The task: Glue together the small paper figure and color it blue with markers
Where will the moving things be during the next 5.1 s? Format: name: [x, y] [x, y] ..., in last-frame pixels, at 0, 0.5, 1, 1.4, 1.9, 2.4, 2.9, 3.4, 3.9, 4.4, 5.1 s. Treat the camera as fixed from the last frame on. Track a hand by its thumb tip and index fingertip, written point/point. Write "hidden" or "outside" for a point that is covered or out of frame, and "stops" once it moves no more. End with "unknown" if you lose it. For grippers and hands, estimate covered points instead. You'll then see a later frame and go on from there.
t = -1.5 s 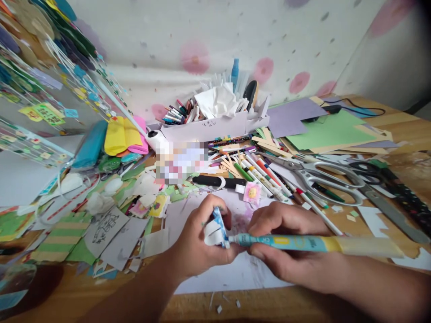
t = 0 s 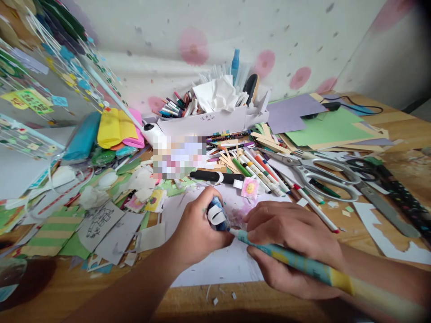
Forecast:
small blue and white paper figure: [217, 215] [216, 213] [211, 215] [209, 215] [210, 217] [211, 221] [213, 235] [217, 235] [220, 215] [228, 220] [229, 221]
light blue and yellow marker: [312, 267] [316, 252] [315, 240] [317, 247] [320, 252] [322, 262] [325, 259] [321, 221] [290, 255] [282, 245] [334, 210]
left hand: [231, 233]/[221, 213] [237, 228]/[220, 209] [234, 231]/[218, 208] [234, 233]/[218, 209] [235, 235]/[219, 211] [236, 238]/[222, 213] [242, 263]/[227, 224] [247, 278]/[234, 209] [247, 259]/[238, 194] [258, 273]/[237, 194] [229, 226]/[236, 208]
right hand: [254, 248]/[254, 259] [252, 236]/[254, 243] [250, 237]/[259, 239] [250, 243]/[259, 245] [250, 243]/[258, 246] [250, 253]/[259, 253] [252, 260]/[261, 257] [263, 237]/[270, 227] [240, 258]/[229, 236] [234, 241]/[235, 219] [278, 211]/[261, 200]

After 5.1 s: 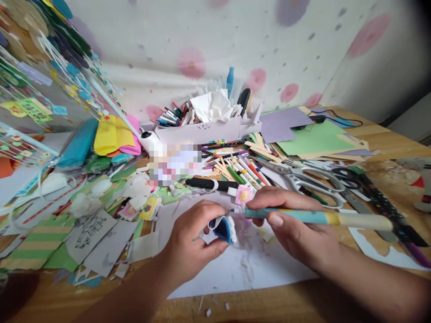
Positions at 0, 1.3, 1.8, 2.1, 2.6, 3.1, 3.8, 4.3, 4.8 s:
small blue and white paper figure: [223, 229] [220, 226] [219, 227] [218, 229] [216, 224] [217, 226] [227, 241] [226, 239] [231, 247]
light blue and yellow marker: [313, 217] [312, 262] [302, 256] [309, 268] [313, 256] [302, 216] [309, 211] [315, 211] [309, 204]
left hand: [223, 234]/[229, 216] [212, 223]/[224, 216] [214, 224]/[224, 218] [219, 228]/[221, 219] [223, 231]/[220, 221] [225, 235]/[223, 220] [239, 260]/[232, 237] [241, 268]/[234, 238] [248, 282]/[243, 245]
right hand: [266, 219]/[252, 209] [262, 239]/[254, 247] [259, 237]/[255, 239] [260, 243]/[256, 249] [259, 240]/[259, 241] [256, 218]/[259, 221] [250, 231]/[270, 230] [254, 223]/[275, 226] [255, 220]/[274, 224]

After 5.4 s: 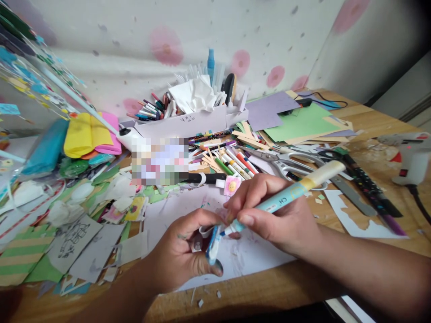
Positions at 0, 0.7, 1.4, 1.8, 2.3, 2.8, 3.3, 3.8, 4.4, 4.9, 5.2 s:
small blue and white paper figure: [211, 242] [215, 243] [216, 247] [216, 246] [214, 243] [217, 250] [216, 249] [218, 252] [217, 251] [212, 241] [213, 242]
light blue and yellow marker: [291, 193] [284, 187] [282, 191] [282, 189] [269, 188] [272, 192] [278, 195] [292, 198] [299, 196] [305, 227] [295, 213]
left hand: [229, 281]/[230, 233] [230, 271]/[229, 234] [230, 277]/[228, 243] [231, 265]/[226, 239] [223, 259]/[226, 237] [220, 260]/[227, 241] [222, 258]/[227, 239] [227, 267]/[228, 247] [229, 268]/[225, 243] [221, 257]/[217, 239] [219, 253]/[219, 239]
right hand: [234, 216]/[256, 218] [233, 213]/[257, 220] [231, 215]/[256, 219] [230, 214]/[253, 217] [228, 212]/[248, 218] [227, 211]/[250, 219] [230, 215]/[253, 222] [236, 211]/[263, 222] [237, 212]/[266, 224] [231, 234]/[261, 247] [229, 226]/[260, 240]

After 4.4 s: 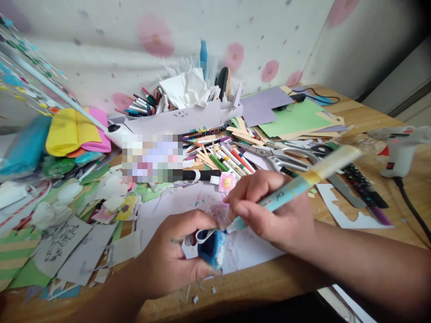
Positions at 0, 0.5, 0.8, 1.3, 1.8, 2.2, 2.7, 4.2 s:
small blue and white paper figure: [211, 248] [206, 237] [207, 238] [205, 236] stops
light blue and yellow marker: [292, 189] [298, 221] [288, 207] [287, 206] [304, 219] [298, 202] [287, 202] [306, 215]
left hand: [223, 264]/[219, 239] [215, 253]/[211, 236] [213, 249]/[212, 235] [215, 251]/[213, 233] [221, 263]/[215, 229] [222, 259]/[216, 228] [219, 258]/[217, 232] [221, 261]/[219, 229]
right hand: [229, 208]/[259, 219] [223, 230]/[254, 242] [222, 222]/[253, 236] [222, 221]/[253, 232] [224, 230]/[260, 239] [224, 228]/[262, 237] [221, 227]/[253, 235] [225, 234]/[259, 238]

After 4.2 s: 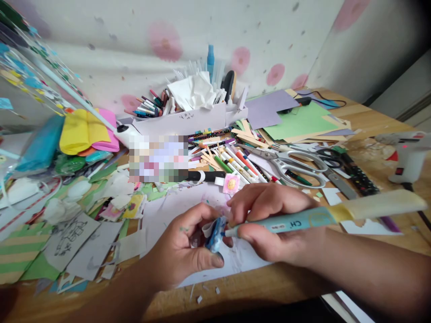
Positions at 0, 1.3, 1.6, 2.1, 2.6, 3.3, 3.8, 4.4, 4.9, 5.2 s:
light blue and yellow marker: [314, 217] [289, 192] [290, 193] [298, 199] [309, 208] [297, 202] [288, 197] [300, 204] [311, 220] [318, 232]
left hand: [227, 261]/[224, 229] [230, 271]/[228, 234] [230, 270]/[227, 235] [228, 267]/[227, 231] [230, 263]/[230, 231] [232, 256]/[229, 229] [231, 256]/[228, 230] [228, 256]/[229, 230] [226, 253]/[233, 231] [224, 254]/[233, 232]
right hand: [233, 234]/[266, 238] [234, 216]/[261, 222] [232, 220]/[260, 226] [234, 222]/[262, 228] [235, 226]/[266, 233] [232, 222]/[258, 231] [228, 220]/[255, 230] [233, 227]/[260, 234] [232, 234]/[262, 241] [232, 230]/[264, 240]

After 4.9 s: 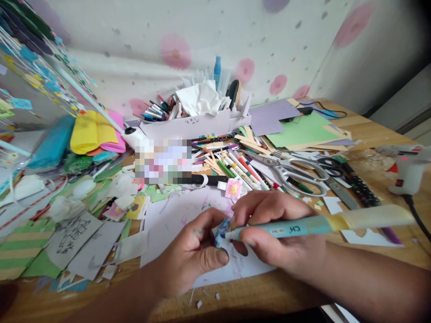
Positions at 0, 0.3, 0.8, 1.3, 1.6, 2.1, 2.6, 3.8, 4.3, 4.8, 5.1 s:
small blue and white paper figure: [222, 234] [221, 236] [221, 237] [221, 237] [215, 237] [216, 230] [204, 218] [203, 217] [212, 237] [215, 239] [217, 240]
light blue and yellow marker: [312, 225] [319, 237] [319, 221] [319, 218] [315, 189] [291, 198] [252, 219] [251, 211] [253, 195] [249, 208] [249, 214]
left hand: [230, 255]/[237, 234] [228, 256]/[236, 235] [227, 256]/[237, 232] [223, 254]/[235, 230] [210, 257]/[233, 227] [217, 248]/[225, 217] [214, 225]/[206, 216] [195, 197]/[192, 208] [204, 222]/[211, 218] [209, 247]/[209, 238] [211, 250]/[214, 232]
right hand: [238, 236]/[266, 244] [238, 232]/[268, 243] [243, 220]/[269, 235] [246, 214]/[268, 229] [257, 191]/[264, 201] [245, 202]/[244, 192] [216, 231]/[215, 204] [218, 220]/[218, 203] [223, 205]/[227, 211] [224, 223]/[228, 218] [224, 227]/[227, 225]

